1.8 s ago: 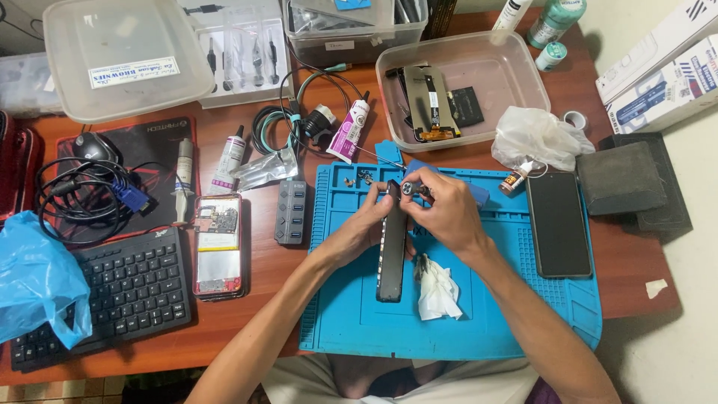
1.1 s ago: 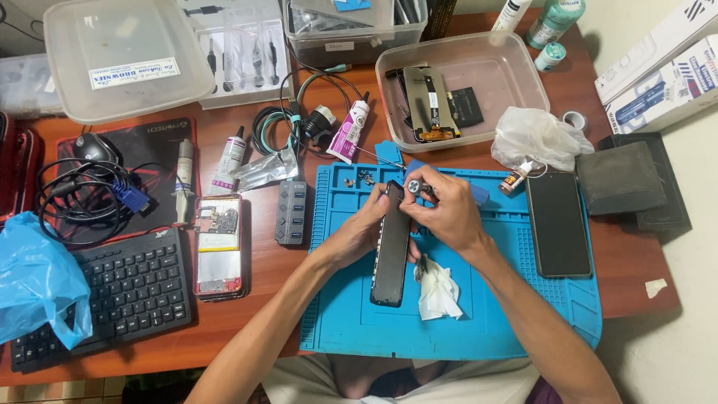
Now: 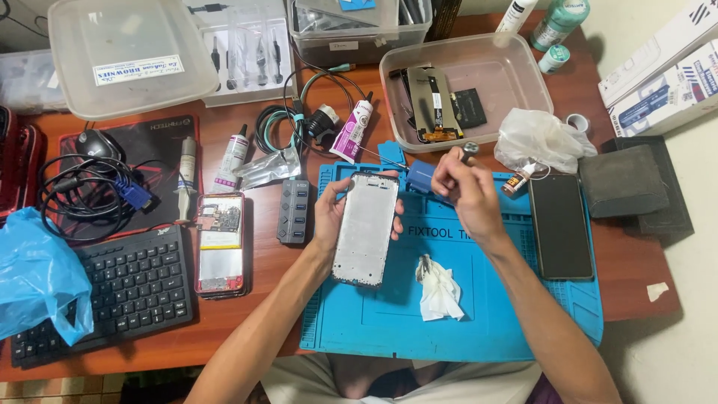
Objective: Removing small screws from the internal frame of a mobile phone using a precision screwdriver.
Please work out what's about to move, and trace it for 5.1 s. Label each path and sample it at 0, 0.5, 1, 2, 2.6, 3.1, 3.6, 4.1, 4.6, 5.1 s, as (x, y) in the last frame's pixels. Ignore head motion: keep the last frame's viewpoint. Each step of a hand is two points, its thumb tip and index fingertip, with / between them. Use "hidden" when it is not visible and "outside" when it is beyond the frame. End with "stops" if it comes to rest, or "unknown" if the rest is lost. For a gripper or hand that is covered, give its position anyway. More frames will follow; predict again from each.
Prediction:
black precision screwdriver: (458, 166) (442, 167) (426, 185) (427, 185) (427, 181) (430, 178) (431, 176) (432, 175) (432, 176) (441, 177)
right hand: (443, 158)/(436, 180) (423, 171)/(430, 161) (406, 183)/(409, 177) (403, 184)/(403, 180) (404, 180)/(405, 175) (407, 178)/(408, 174) (409, 177)/(410, 173) (409, 177)/(410, 171) (410, 176)/(412, 171) (418, 176)/(420, 172)

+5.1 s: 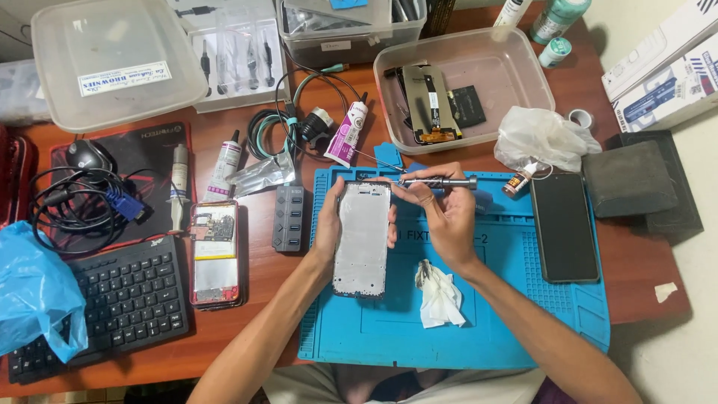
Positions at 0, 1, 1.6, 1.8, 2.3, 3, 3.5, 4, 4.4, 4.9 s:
gray phone internal frame: (362, 239) (362, 241) (363, 241) (363, 242) (364, 240) (364, 242) (363, 242) (362, 240) (363, 241) (345, 230)
black precision screwdriver: (438, 182) (425, 187) (428, 186) (424, 189) (431, 185) (421, 188) (428, 185) (428, 185) (424, 186) (419, 192)
left hand: (336, 177)/(396, 181) (339, 182)/(397, 185) (336, 178)/(395, 180) (338, 183)/(396, 185) (340, 184)/(395, 188) (340, 187)/(397, 192) (338, 179)/(396, 182) (342, 181)/(397, 184) (343, 184)/(397, 187) (325, 175)/(375, 178)
right hand: (415, 181)/(416, 177) (401, 189)/(406, 184) (405, 186)/(408, 182) (400, 188)/(403, 185) (409, 184)/(411, 180) (400, 189)/(404, 183) (407, 187)/(410, 181) (407, 185)/(410, 180) (403, 188)/(406, 183) (401, 199)/(397, 201)

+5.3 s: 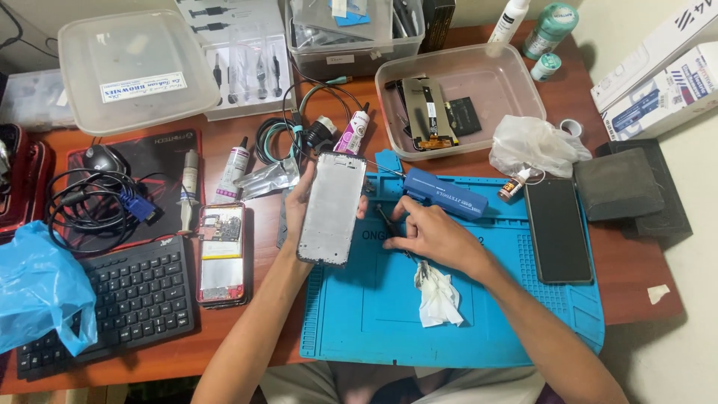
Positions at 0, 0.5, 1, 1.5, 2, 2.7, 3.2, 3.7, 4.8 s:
gray phone internal frame: (332, 209) (357, 194) (336, 160) (304, 157) (304, 156) (311, 155) (312, 155) stops
left hand: (314, 162)/(361, 166) (349, 183)/(380, 195) (349, 174)/(362, 165) (330, 166)/(333, 163) (327, 160)/(333, 158) (334, 162)/(339, 159) (336, 166)/(338, 157) stops
right hand: (388, 245)/(395, 223) (408, 193)/(400, 186) (406, 198)/(419, 170) (416, 204)/(426, 169) (416, 210)/(429, 181) (419, 217)/(433, 186) stops

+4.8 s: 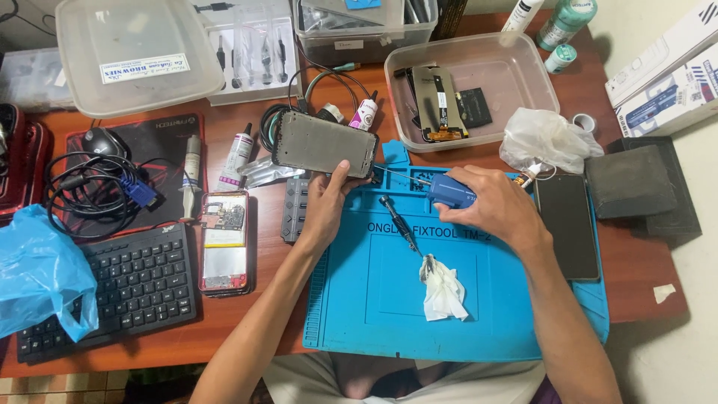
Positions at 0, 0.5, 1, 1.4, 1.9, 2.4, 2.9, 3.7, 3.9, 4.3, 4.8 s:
gray phone internal frame: (325, 146) (325, 146) (326, 146) (324, 146) (325, 146) (325, 145) (314, 142) (333, 146) (342, 150) (360, 152) (369, 157)
blue electric rotary tool: (460, 194) (460, 194) (461, 195) (459, 195) (461, 195) (461, 194) (458, 182) (452, 180) (450, 180) (452, 181) (455, 184)
left hand: (349, 157)/(351, 146) (348, 158)/(350, 145) (350, 156)/(355, 147) (348, 157)/(353, 150) (347, 159)/(354, 152) (349, 156)/(354, 151) (338, 152)/(344, 145) (351, 157)/(360, 161) (355, 162)/(364, 157) (274, 155)/(352, 140) (285, 151)/(362, 147)
right hand: (433, 211)/(446, 179) (432, 214)/(447, 178) (432, 214)/(447, 178) (432, 216)/(445, 179) (432, 216)/(447, 178) (433, 215)/(448, 179) (432, 194)/(448, 160) (428, 190)/(438, 156) (427, 191)/(437, 154) (424, 193)/(438, 155) (427, 182)/(431, 167)

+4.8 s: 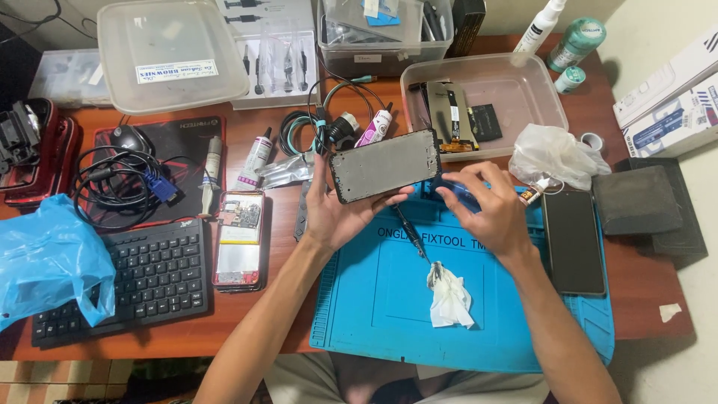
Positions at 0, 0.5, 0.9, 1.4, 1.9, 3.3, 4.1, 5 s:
gray phone internal frame: (386, 165) (375, 179) (361, 194) (369, 210) (376, 212) stops
black precision screwdriver: (411, 232) (405, 226) (409, 231) (442, 177) (421, 214) (405, 224) (415, 220) (410, 226)
left hand: (307, 155)/(380, 155) (368, 177)/(374, 150) (375, 181)/(371, 168) (373, 199)/(360, 164) (372, 190)/(354, 160) (377, 192)/(361, 165) stops
right hand: (440, 192)/(444, 178) (405, 235)/(418, 213) (407, 242)/(415, 230) (429, 191)/(433, 173) (404, 207)/(409, 199) (390, 219)/(393, 217) (399, 209)/(402, 209) (391, 219)/(398, 212)

